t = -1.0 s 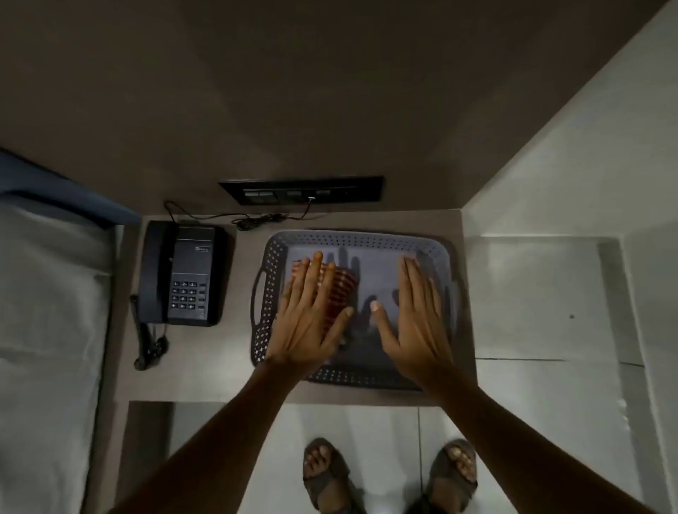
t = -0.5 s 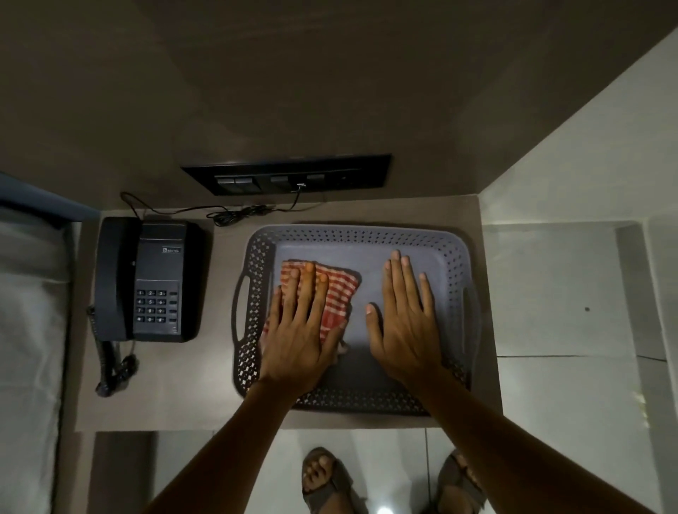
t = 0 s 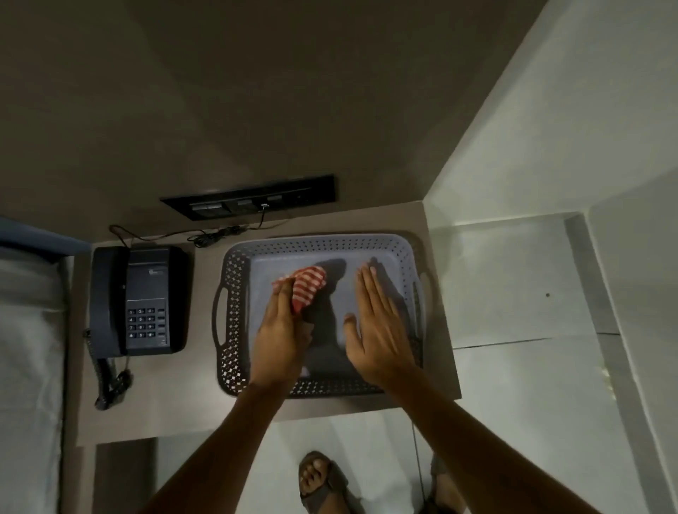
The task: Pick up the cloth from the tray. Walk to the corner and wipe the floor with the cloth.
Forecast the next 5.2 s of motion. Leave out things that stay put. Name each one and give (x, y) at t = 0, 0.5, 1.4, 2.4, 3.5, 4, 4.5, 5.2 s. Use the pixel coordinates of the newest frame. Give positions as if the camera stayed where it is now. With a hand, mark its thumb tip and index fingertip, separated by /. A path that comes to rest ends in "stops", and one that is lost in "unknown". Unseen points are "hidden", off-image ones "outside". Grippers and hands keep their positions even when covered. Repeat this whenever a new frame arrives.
red and white checkered cloth: (301, 296) (559, 377) (662, 409) (601, 381) (601, 386) (601, 389) (598, 381) (603, 392)
left hand: (311, 320)/(289, 281) (570, 407)/(537, 344) outside/(630, 379) (605, 391)/(607, 375) (608, 408)/(610, 382) (615, 406)/(610, 386) (613, 395)/(606, 375) (621, 411)/(612, 381)
right hand: (350, 313)/(367, 276) (580, 405)/(608, 350) (644, 461)/(667, 442) (591, 445)/(616, 434) (583, 446)/(616, 434) stops

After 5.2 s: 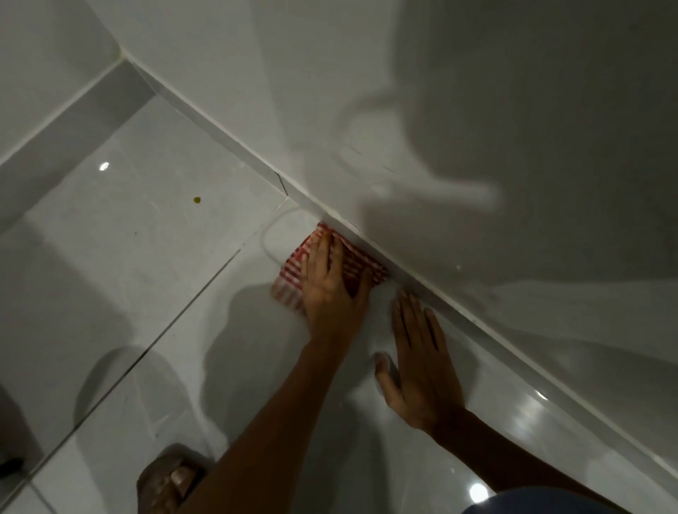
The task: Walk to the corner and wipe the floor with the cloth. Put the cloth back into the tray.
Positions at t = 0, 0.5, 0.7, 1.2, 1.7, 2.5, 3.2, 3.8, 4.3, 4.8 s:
red and white checkered cloth: (328, 267) (306, 251) (325, 265) (298, 243) (337, 282) (325, 269) (268, 359) hidden hidden hidden
left hand: (367, 271)/(333, 241) (349, 252)/(312, 222) (375, 268)/(334, 237) (339, 240)/(298, 209) (370, 298)/(363, 266) (353, 280)/(350, 255) (270, 360)/(295, 334) unknown
right hand: (378, 353)/(402, 303) (377, 352)/(401, 303) (378, 352)/(402, 303) (378, 352)/(402, 302) (381, 352)/(404, 301) (379, 352)/(406, 300) (419, 448)/(442, 317) unknown

